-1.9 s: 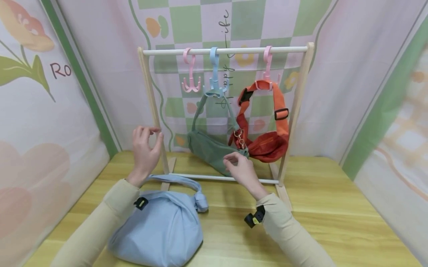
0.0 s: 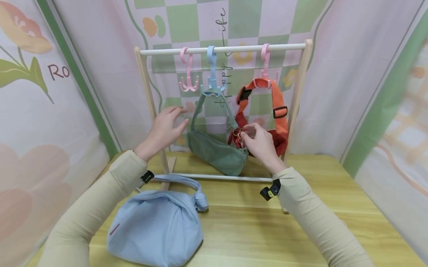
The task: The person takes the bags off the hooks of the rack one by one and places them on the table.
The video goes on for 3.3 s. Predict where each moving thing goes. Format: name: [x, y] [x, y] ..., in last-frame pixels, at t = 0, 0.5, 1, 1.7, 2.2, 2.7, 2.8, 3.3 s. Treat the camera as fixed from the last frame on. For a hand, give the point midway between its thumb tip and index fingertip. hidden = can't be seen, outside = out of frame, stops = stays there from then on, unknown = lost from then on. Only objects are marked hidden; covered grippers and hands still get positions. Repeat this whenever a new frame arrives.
left hand: [197, 115] [199, 110] [200, 101] [204, 86] [207, 69] [212, 58] [213, 56] [219, 53]
right hand: [252, 130] [250, 125] [248, 123] [244, 120] [242, 118] [241, 117] stops

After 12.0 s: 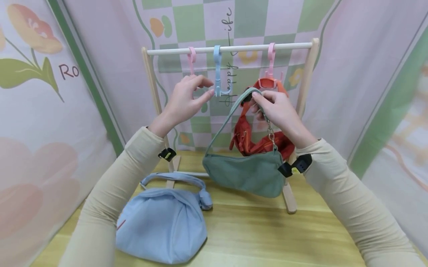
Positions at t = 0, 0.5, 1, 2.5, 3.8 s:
green shoulder bag: [245, 173] [246, 173] [244, 174] [239, 177] [240, 181]
left hand: [223, 89] [223, 101] [232, 116] [228, 127] [219, 130]
right hand: [260, 98] [261, 99] [261, 100] [271, 111] [278, 125]

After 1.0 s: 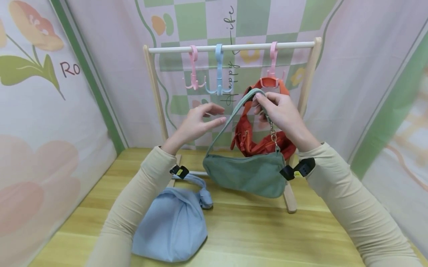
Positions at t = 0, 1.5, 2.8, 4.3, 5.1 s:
green shoulder bag: [245, 174] [240, 177] stops
left hand: [233, 115] [229, 126] [220, 129] [216, 125] [212, 124]
right hand: [263, 99] [273, 111] [280, 125] [291, 130] [297, 135]

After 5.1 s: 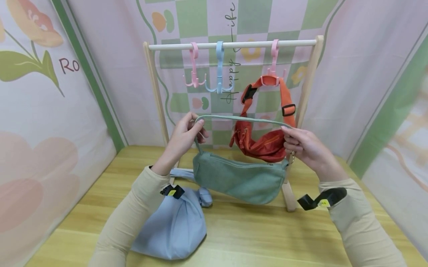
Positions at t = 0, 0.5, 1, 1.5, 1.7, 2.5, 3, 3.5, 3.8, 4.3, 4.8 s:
green shoulder bag: [239, 179] [236, 178] [234, 179] [234, 179] [234, 179] [236, 181] [237, 181] [241, 182] [241, 182] [242, 191] [241, 203]
left hand: [212, 123] [207, 126] [206, 128] [205, 131] [205, 132] [205, 136] [204, 138] [206, 136] [206, 135] [207, 140] [208, 149]
right hand: [298, 134] [289, 138] [288, 141] [287, 139] [287, 138] [293, 141] [299, 143] [299, 144] [300, 144] [301, 147] [297, 155]

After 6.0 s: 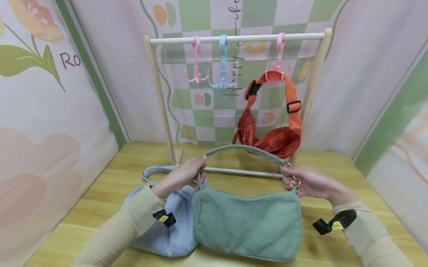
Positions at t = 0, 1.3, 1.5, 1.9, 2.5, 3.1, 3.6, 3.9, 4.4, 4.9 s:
green shoulder bag: [247, 225] [241, 233] stops
left hand: [214, 165] [212, 178] [211, 181] [210, 183] stops
right hand: [295, 173] [287, 186] [286, 187] [284, 190] [284, 193] [286, 194] [285, 197] stops

